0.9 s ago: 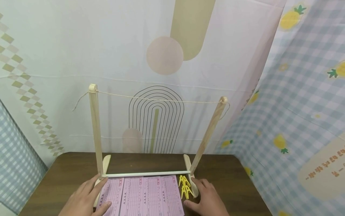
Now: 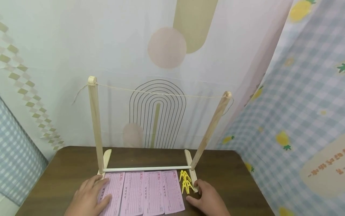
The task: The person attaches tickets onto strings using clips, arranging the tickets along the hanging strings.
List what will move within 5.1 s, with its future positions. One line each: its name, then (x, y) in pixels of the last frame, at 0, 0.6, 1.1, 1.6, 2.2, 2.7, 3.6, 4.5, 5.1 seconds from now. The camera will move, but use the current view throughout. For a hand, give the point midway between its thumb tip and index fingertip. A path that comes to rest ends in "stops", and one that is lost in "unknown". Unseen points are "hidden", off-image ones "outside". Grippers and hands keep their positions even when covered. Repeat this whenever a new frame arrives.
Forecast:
pink paper ticket: (112, 194) (112, 194) (111, 195) (110, 194) (110, 192) (110, 192) (116, 176) (113, 157) (113, 145)
yellow plastic clip: (190, 185) (190, 185) (190, 185) (191, 185) (194, 183) (193, 182) (183, 180) (176, 160) (172, 146)
left hand: (112, 187) (111, 186) (112, 188) (112, 188) (111, 184) (109, 186) (116, 174) (112, 153) (113, 141)
right hand: (190, 192) (191, 192) (192, 192) (194, 191) (199, 184) (197, 179) (187, 178) (180, 158) (177, 144)

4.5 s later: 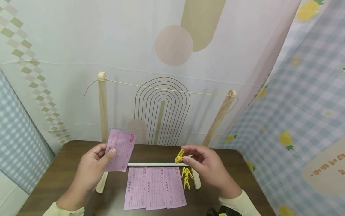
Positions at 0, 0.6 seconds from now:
pink paper ticket: (120, 151) (121, 139)
yellow plastic clip: (180, 156) (176, 142)
left hand: (118, 148) (119, 136)
right hand: (184, 154) (181, 140)

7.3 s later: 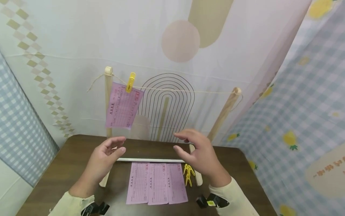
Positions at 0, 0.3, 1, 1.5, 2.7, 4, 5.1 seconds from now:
left hand: (127, 143) (130, 151) (135, 164) (136, 167) (136, 171) stops
right hand: (175, 141) (180, 150) (187, 165) (190, 172) (188, 182) (191, 183) (196, 177)

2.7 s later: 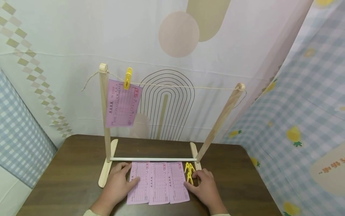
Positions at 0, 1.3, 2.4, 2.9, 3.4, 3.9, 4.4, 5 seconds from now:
pink paper ticket: (139, 183) (137, 183) (137, 181) (139, 176) (140, 171) (144, 164) (145, 154) (149, 145)
yellow plastic clip: (190, 178) (190, 178) (193, 174) (193, 174) (191, 171) (189, 163) (190, 151) (190, 132)
left hand: (136, 171) (137, 171) (136, 171) (137, 167) (138, 164) (139, 157) (141, 148) (144, 138)
right hand: (189, 181) (193, 181) (197, 175) (196, 171) (194, 169) (193, 162) (193, 149) (194, 130)

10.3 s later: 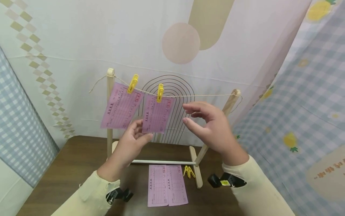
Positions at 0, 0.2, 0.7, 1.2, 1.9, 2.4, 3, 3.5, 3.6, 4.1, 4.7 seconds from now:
yellow plastic clip: (191, 172) (191, 172) (191, 172) (191, 172) (191, 172) (191, 172) (191, 172) (191, 171) (190, 171) (194, 169) (198, 166)
left hand: (152, 127) (150, 131) (147, 142) (150, 152) (154, 166) (153, 170) (153, 173) stops
right hand: (185, 114) (185, 124) (190, 140) (191, 151) (192, 162) (194, 167) (192, 173) (192, 175) (192, 176) (196, 174) (203, 166)

